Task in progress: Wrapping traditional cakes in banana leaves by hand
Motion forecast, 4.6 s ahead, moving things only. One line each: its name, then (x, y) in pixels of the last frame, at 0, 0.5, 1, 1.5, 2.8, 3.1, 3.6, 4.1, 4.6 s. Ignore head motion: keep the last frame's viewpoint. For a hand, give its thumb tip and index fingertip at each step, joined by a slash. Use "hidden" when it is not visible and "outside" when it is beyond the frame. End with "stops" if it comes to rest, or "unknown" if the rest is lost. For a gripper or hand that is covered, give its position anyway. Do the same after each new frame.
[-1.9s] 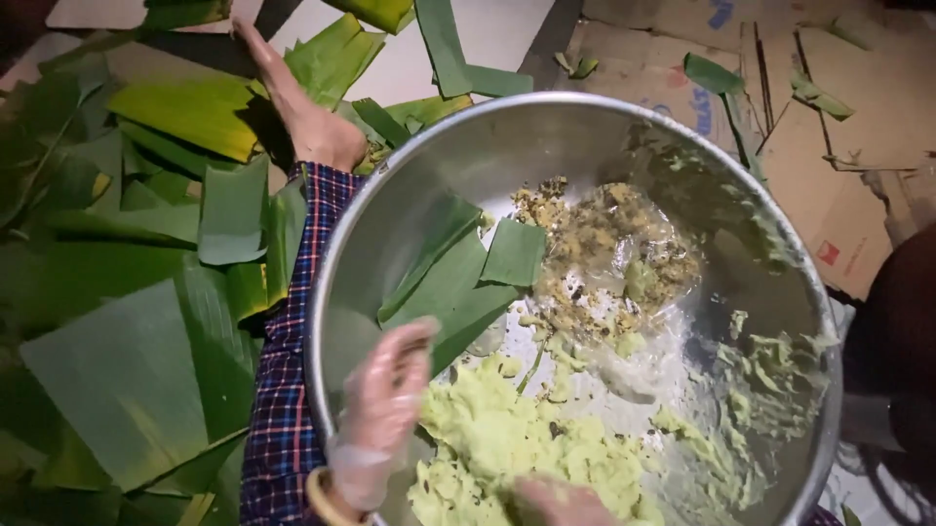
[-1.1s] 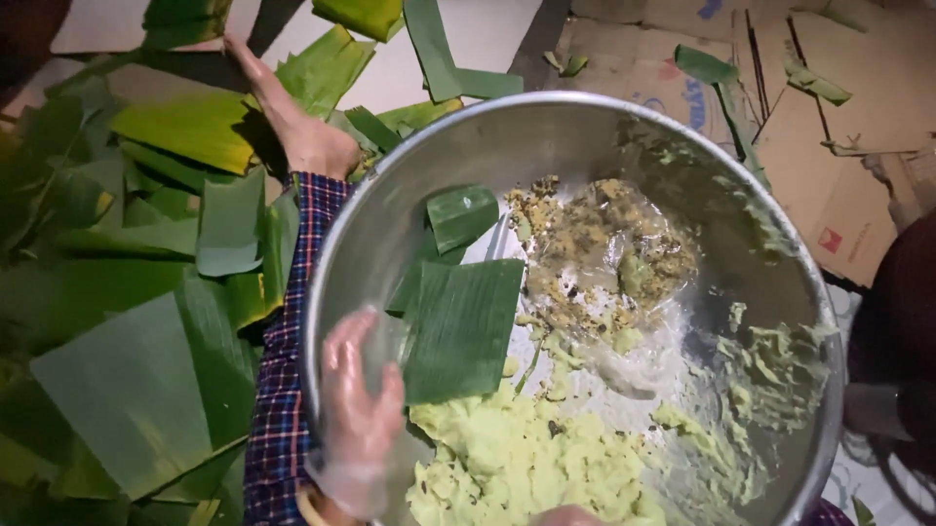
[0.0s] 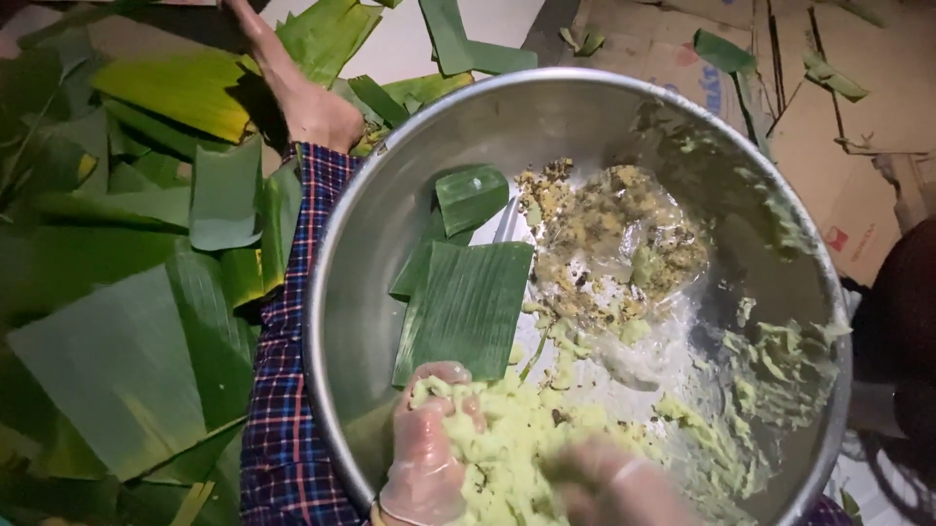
pale green dough portion: (446, 405) (485, 429) (498, 422) (488, 424) (507, 412) (482, 400) (511, 403) (473, 405) (487, 394)
left hand: (459, 421)/(469, 384) (478, 405)/(486, 363) (458, 371)/(495, 400) (488, 397)/(491, 368) (512, 398)/(515, 365) (448, 373)/(500, 362) (486, 398)/(508, 351) (441, 373)/(490, 345) (450, 369)/(502, 355)

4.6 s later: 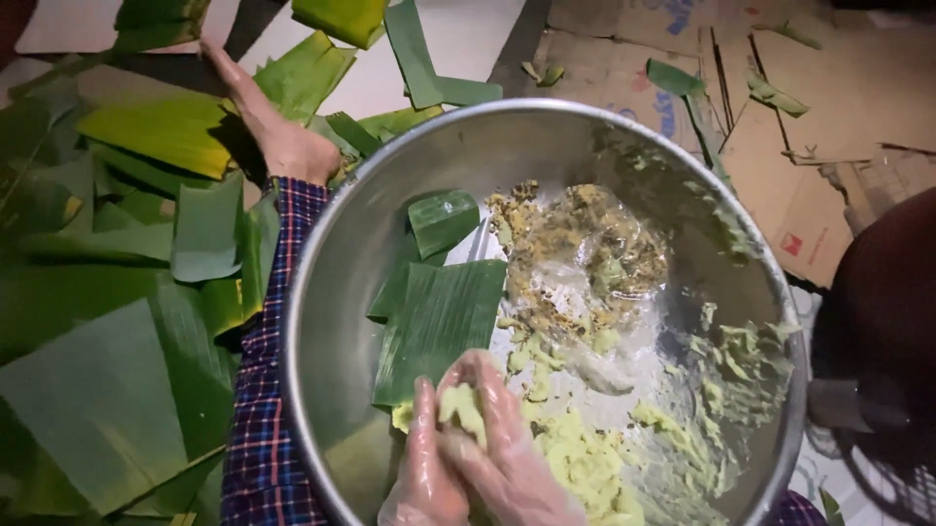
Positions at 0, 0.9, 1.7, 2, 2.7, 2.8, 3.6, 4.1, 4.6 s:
large banana leaf piece: (442, 329) (442, 329) (442, 329) (442, 329) (492, 382) (503, 380) (470, 396) (466, 382) (477, 378)
pale green dough portion: (462, 412) (446, 430) (531, 436) (528, 437) (537, 432) (541, 433) (531, 424) (492, 418) (490, 412)
left hand: (426, 388)/(479, 373) (451, 391)/(444, 372) (387, 351)/(388, 344) (369, 343)/(357, 301) (488, 463)/(484, 410) (492, 461)/(486, 424) (467, 420)/(467, 380) (421, 389)/(460, 373) (433, 397)/(453, 381)
right hand: (458, 420)/(453, 367) (509, 468)/(504, 467) (548, 418)/(532, 397) (537, 417)/(524, 381) (548, 414)/(537, 391) (555, 413)/(540, 382) (561, 406)/(547, 375) (486, 407)/(480, 379) (479, 405)/(475, 377)

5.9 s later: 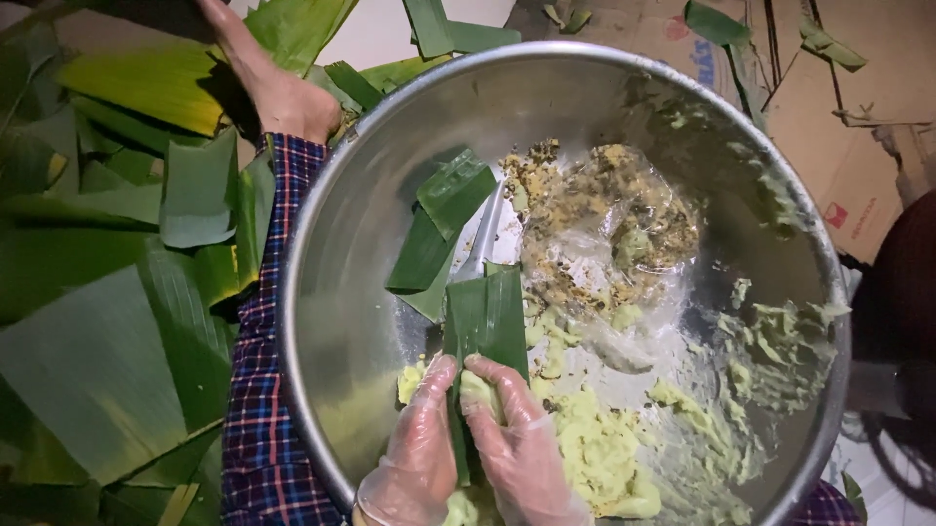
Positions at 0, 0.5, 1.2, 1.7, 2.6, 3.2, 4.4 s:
pale green dough portion: (480, 396) (471, 399) (467, 408) stops
left hand: (444, 372)/(455, 356) (450, 376)/(451, 355) (445, 379)/(456, 355) (447, 430)/(457, 383) (461, 419)/(461, 380) (441, 392)/(456, 369) (472, 430)/(463, 382)
right hand: (467, 403)/(466, 369) (462, 411)/(458, 374) (461, 421)/(455, 375) (462, 421)/(457, 374) (462, 423)/(456, 377) (462, 423)/(458, 378) (470, 424)/(461, 380)

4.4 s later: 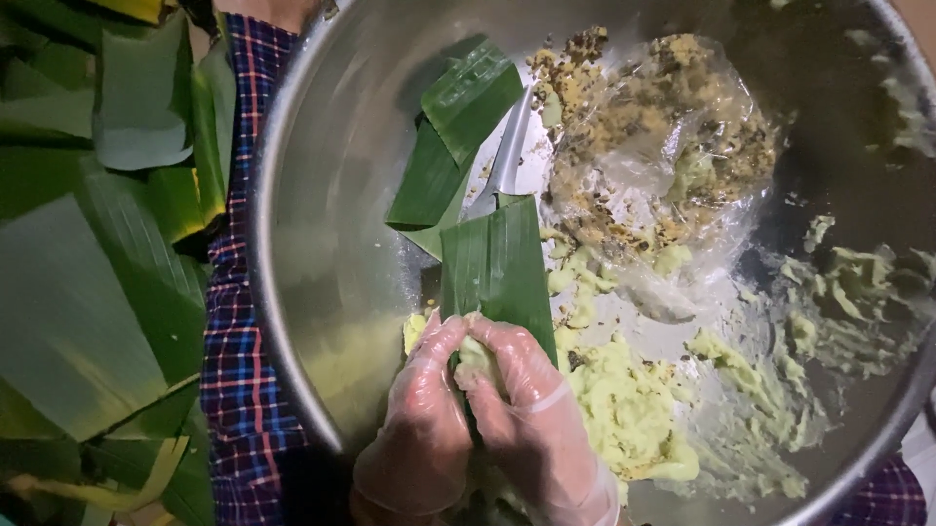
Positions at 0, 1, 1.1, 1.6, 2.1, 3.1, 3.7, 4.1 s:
left hand: (476, 381)/(466, 328) (436, 346)/(479, 326) (435, 344)/(480, 326) (422, 362)/(472, 333) (432, 353)/(479, 329) (452, 362)/(476, 336) (440, 349)/(489, 334) (451, 355)/(488, 335)

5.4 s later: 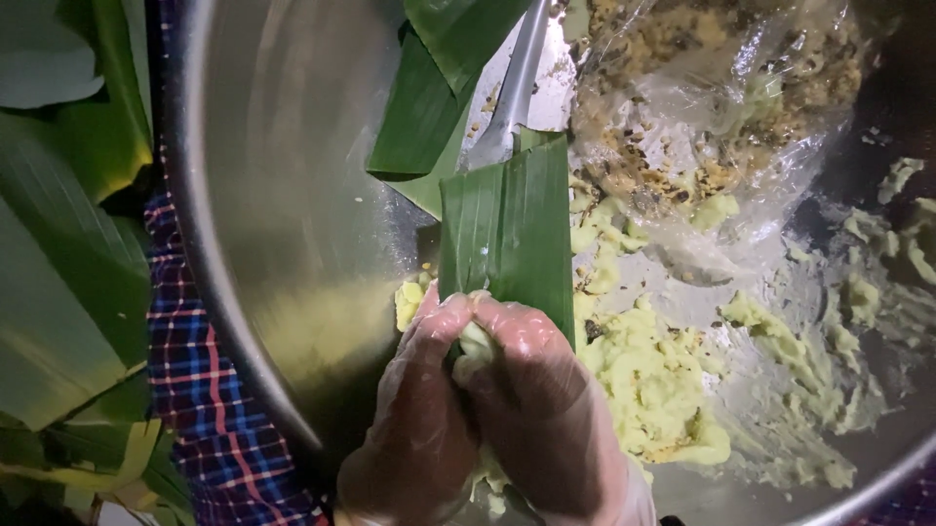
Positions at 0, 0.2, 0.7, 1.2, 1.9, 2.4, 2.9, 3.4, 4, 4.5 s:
left hand: (455, 314)/(500, 309) (452, 314)/(503, 319) (453, 316)/(496, 306) (457, 316)/(495, 293) (459, 322)/(483, 293) (466, 317)/(485, 279) (463, 315)/(479, 299) (461, 316)/(483, 291) (454, 312)/(506, 308) (453, 315)/(491, 301)
right hand: (460, 373)/(419, 347) (470, 381)/(425, 345) (457, 370)/(421, 351) (466, 379)/(418, 344) (466, 387)/(428, 342) (468, 338)/(447, 356) (454, 366)/(439, 323) (450, 363)/(444, 343) (460, 361)/(425, 348) (468, 376)/(423, 338)

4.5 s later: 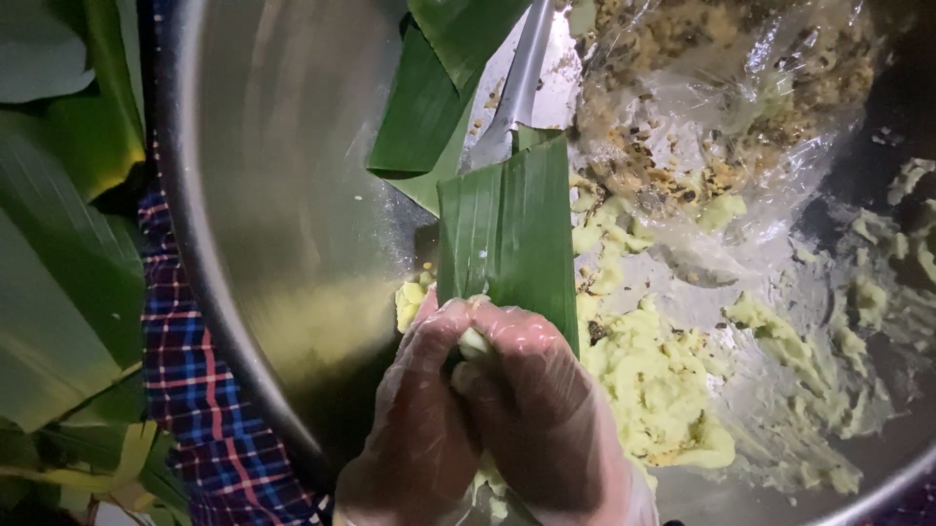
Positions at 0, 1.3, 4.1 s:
left hand: (451, 319)/(491, 303) (461, 311)/(487, 302) (462, 322)/(484, 285)
right hand: (465, 384)/(419, 346) (456, 373)/(441, 353) unknown

